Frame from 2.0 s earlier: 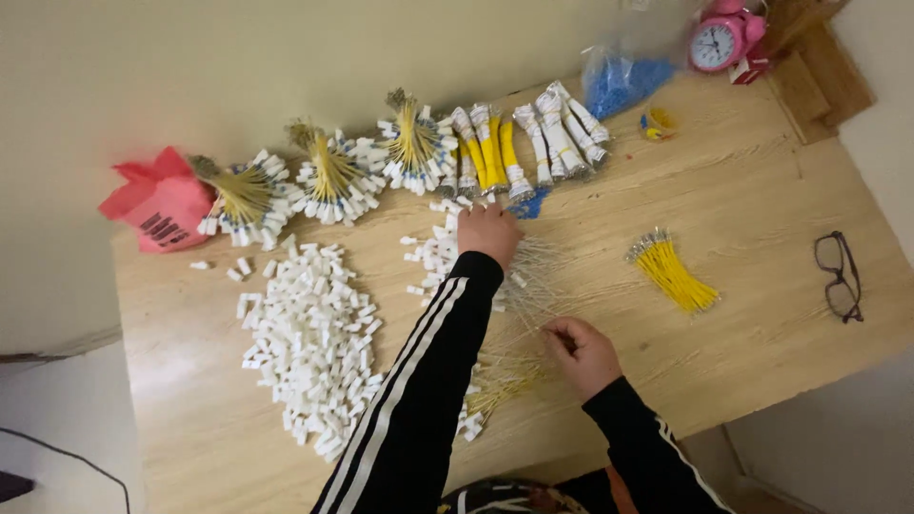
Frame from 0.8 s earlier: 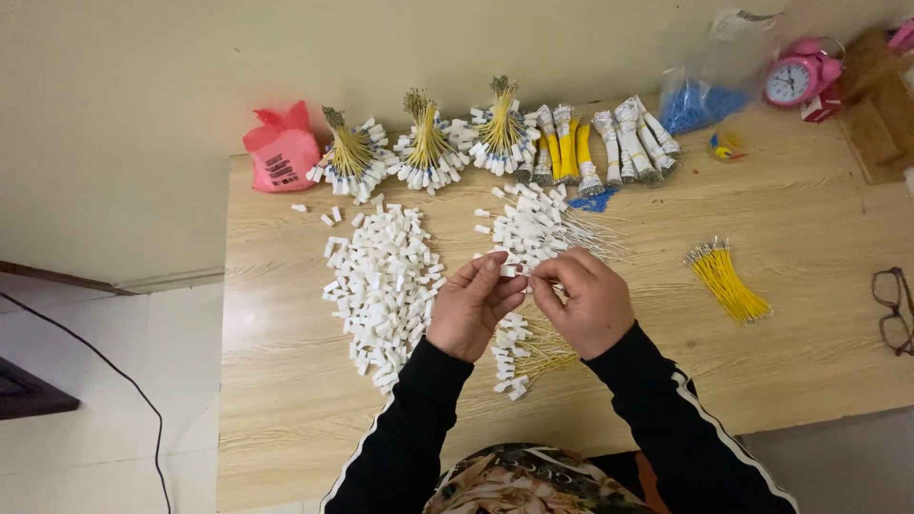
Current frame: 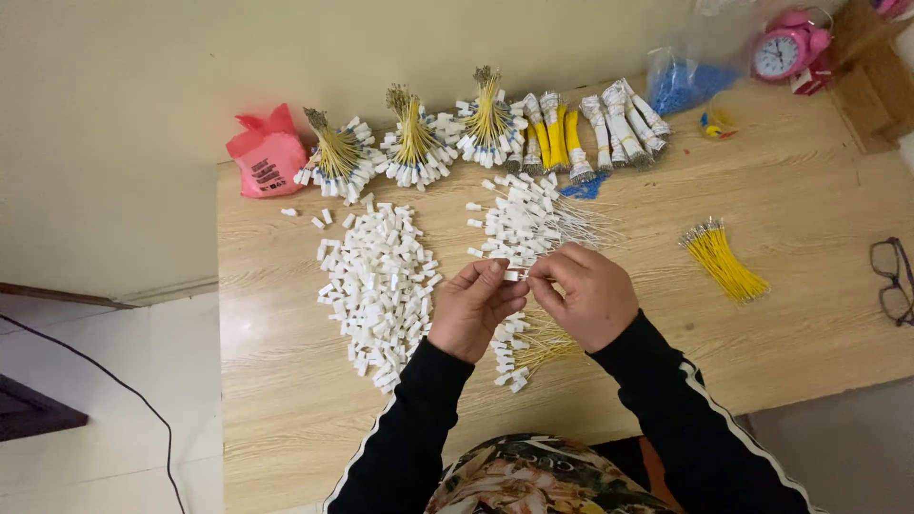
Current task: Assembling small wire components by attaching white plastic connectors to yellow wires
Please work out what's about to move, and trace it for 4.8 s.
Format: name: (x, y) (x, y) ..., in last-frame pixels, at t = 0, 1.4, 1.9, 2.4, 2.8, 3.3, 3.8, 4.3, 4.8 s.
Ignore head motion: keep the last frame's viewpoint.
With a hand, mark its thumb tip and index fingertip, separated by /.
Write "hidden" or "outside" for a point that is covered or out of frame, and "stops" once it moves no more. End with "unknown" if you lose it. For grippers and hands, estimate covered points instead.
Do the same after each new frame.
white connector with white wire: hidden (567, 316) (566, 315) (639, 286) (541, 315) (458, 292) (467, 299) (481, 301) (483, 305)
small bunch of yellow wires: (715, 264) (715, 264) (715, 264) (715, 264) (715, 264) (715, 264) (715, 264) (715, 264) (690, 265)
left hand: (497, 265)/(504, 267) (520, 303)/(516, 299) (507, 337)/(503, 329) (509, 338)/(503, 328) (555, 324)/(548, 299) (452, 298)/(456, 285) (464, 307)/(465, 293) (479, 308)/(481, 297) (479, 312)/(481, 300)
right hand: (531, 275)/(533, 278) (559, 292)/(562, 288) (566, 322)/(569, 310) (633, 294)/(639, 268) (542, 323)/(546, 304) (547, 309)/(537, 295) (619, 274)/(622, 271) (681, 256)/(693, 260) (709, 270)/(699, 263)

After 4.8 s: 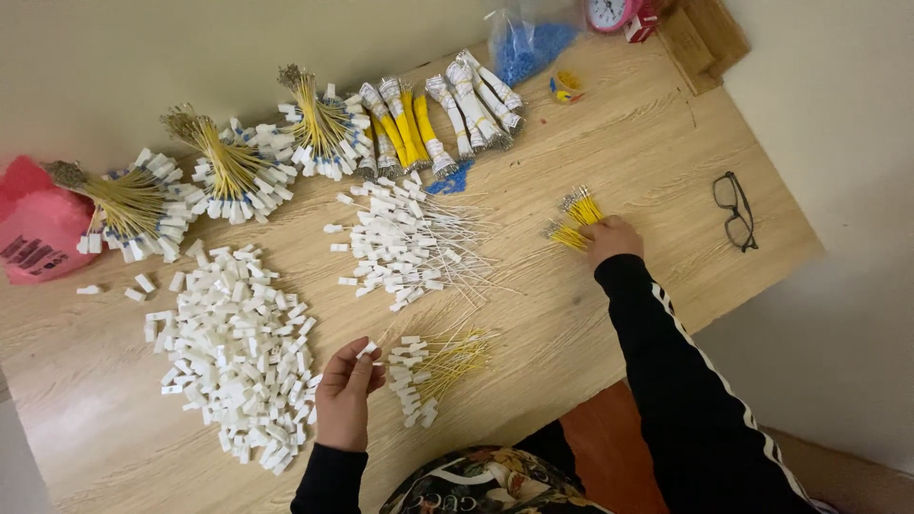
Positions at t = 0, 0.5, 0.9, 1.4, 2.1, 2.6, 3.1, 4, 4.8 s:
white connector with white wire: (368, 348) (369, 353) (367, 356) (525, 273) hidden hidden hidden (351, 371) (378, 368)
small bunch of yellow wires: (574, 237) (572, 235) (596, 225) (628, 213) (744, 169) (583, 245) (525, 272) (468, 297) (392, 400)
left hand: (366, 359)/(366, 342) (367, 363)/(367, 348) (364, 365)/(366, 349) (522, 273)/(533, 268) (606, 233)/(600, 227) (452, 240)/(456, 229) (278, 315)/(286, 294) (341, 376)/(346, 359) (377, 368)/(384, 363)
right hand: (591, 239)/(581, 232) (564, 240)/(572, 240) (596, 211)/(603, 205) (630, 196)/(619, 197) (764, 179)/(752, 171) (576, 242)/(577, 264) (424, 314)/(423, 307) (472, 288)/(480, 288) (406, 368)/(414, 373)

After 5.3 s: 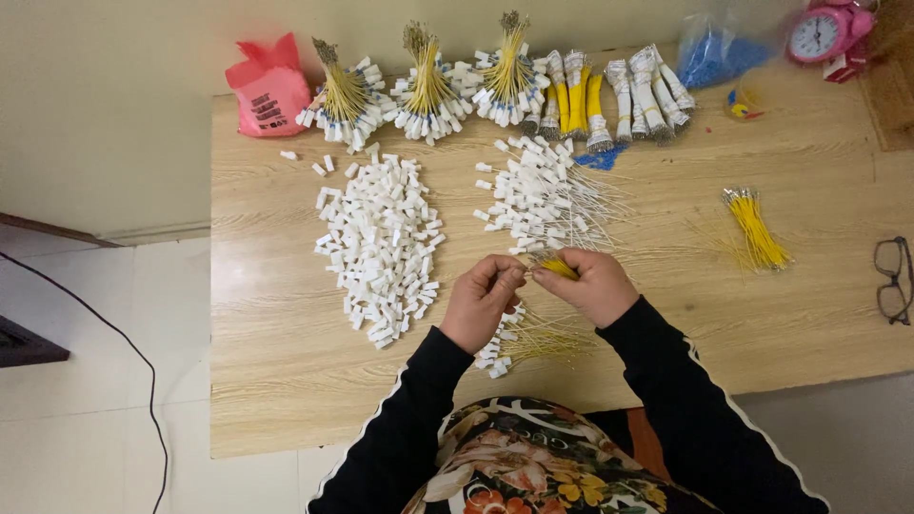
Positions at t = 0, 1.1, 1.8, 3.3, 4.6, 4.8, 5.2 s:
small bunch of yellow wires: (558, 267) (559, 269) (551, 277) (581, 233) (565, 258) stops
white connector with white wire: hidden hidden hidden (533, 228) (533, 257) (530, 259) (524, 263)
left hand: (519, 270)/(522, 269) (510, 273)/(518, 264) (519, 280)/(524, 275) (531, 240)/(534, 222) (525, 258)/(527, 250) (519, 258)/(524, 251) (515, 257)/(522, 253)
right hand: (537, 279)/(546, 278) (541, 277)/(550, 276) (540, 283)/(547, 285) (569, 233)/(569, 248) (545, 265)/(552, 259) (552, 264)/(559, 254) (551, 270)/(554, 258)

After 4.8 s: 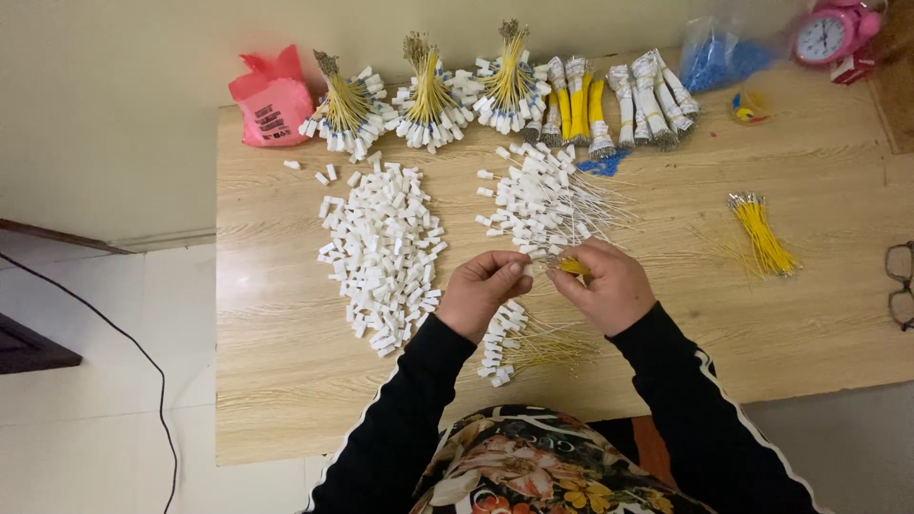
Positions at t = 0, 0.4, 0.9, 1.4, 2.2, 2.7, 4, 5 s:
small bunch of yellow wires: (570, 267) (568, 269) (564, 269) (554, 274) (634, 254) (634, 263) (564, 263) (564, 269)
white connector with white wire: hidden hidden hidden hidden (539, 316) hidden (537, 263) (530, 266)
left hand: (520, 267)/(525, 260) (516, 266)/(523, 262) (513, 268)/(520, 267) (523, 274)/(525, 275) (527, 291)/(522, 285) (555, 321)/(545, 313) (534, 264)/(536, 261) (525, 263)/(529, 269)
right hand: (553, 273)/(560, 263) (552, 279)/(555, 268) (552, 282)/(557, 273) (542, 285)/(544, 279) (634, 229)/(620, 235) (634, 240)/(623, 245) (551, 268)/(554, 274) (548, 271)/(549, 272)

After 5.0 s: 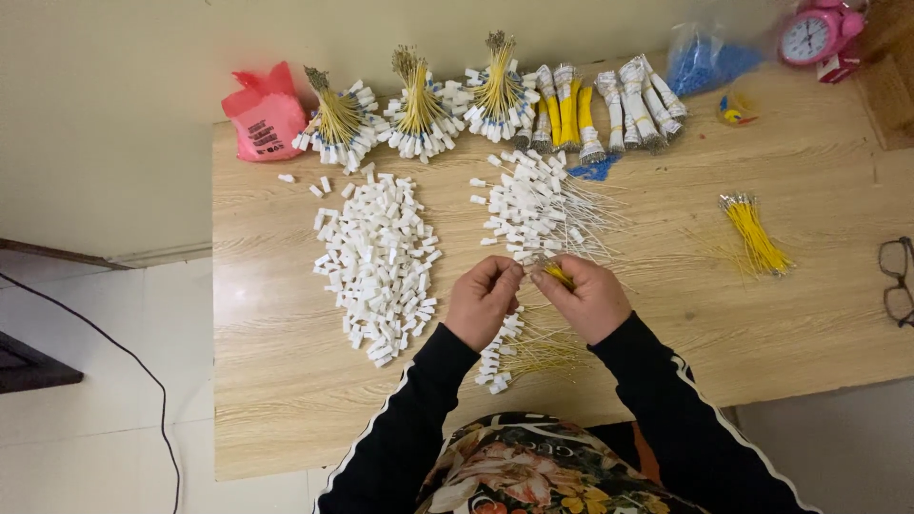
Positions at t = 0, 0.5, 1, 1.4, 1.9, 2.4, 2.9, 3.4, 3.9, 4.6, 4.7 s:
small bunch of yellow wires: (557, 273) (565, 269) (564, 274) (561, 273) (560, 272) (633, 247) (590, 251) (559, 255) (551, 268) stops
white connector with white wire: hidden hidden hidden (479, 197) (479, 197) (479, 197) (476, 179) (527, 255) (519, 262) stops
left hand: (518, 268)/(522, 273) (512, 269)/(519, 261) (513, 269)/(522, 260) (519, 275)/(526, 266) (519, 283)/(524, 277) (505, 253)/(497, 242) (474, 188)/(475, 178) (519, 261)/(521, 249) (513, 266)/(515, 261) (515, 269)/(522, 265) (509, 267)/(521, 265)
right hand: (541, 275)/(542, 275) (548, 275)/(549, 269) (543, 279)/(552, 276) (548, 285)/(557, 285) (551, 283)/(548, 284) (635, 218)/(626, 230) (578, 227)/(574, 236) (547, 263)/(553, 272) (540, 271)/(542, 282) (546, 276)/(547, 275) (545, 275)/(545, 273)

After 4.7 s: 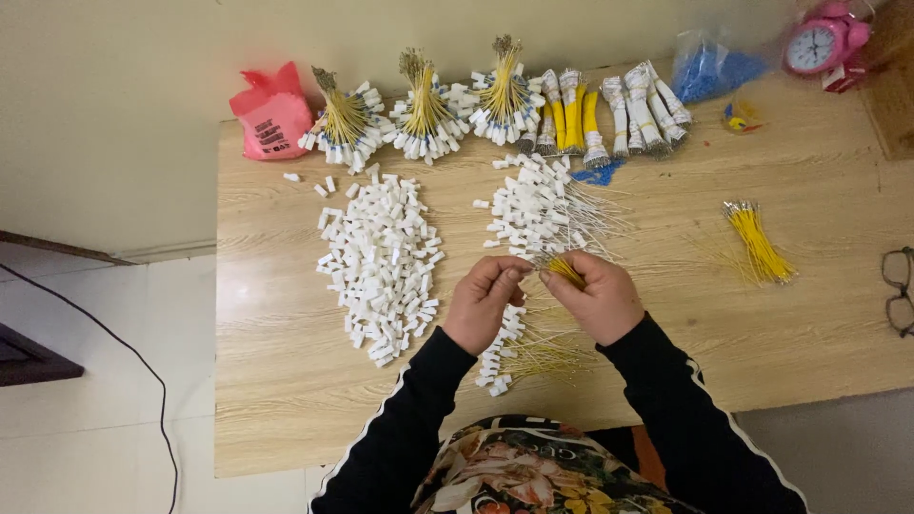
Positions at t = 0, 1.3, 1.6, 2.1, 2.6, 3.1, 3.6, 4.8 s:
small bunch of yellow wires: (563, 268) (570, 279) (568, 280) (559, 276) (552, 278) (632, 236) (600, 233) (559, 273)
white connector with white wire: hidden (482, 203) (482, 203) (482, 203) (482, 203) (482, 203) (502, 165) (528, 268)
left hand: (514, 268)/(526, 266) (513, 277)/(525, 268) (522, 281)/(531, 271) (524, 281)/(530, 272) (529, 288)/(529, 279) (505, 231)/(502, 222) (507, 168)/(502, 160) (523, 269)/(527, 271)
right hand: (550, 276)/(550, 275) (554, 288)/(562, 282) (552, 291)/(561, 283) (547, 285)/(560, 288) (547, 288)/(552, 287) (632, 214)/(624, 228) (590, 207)/(587, 226) (545, 280)/(549, 282)

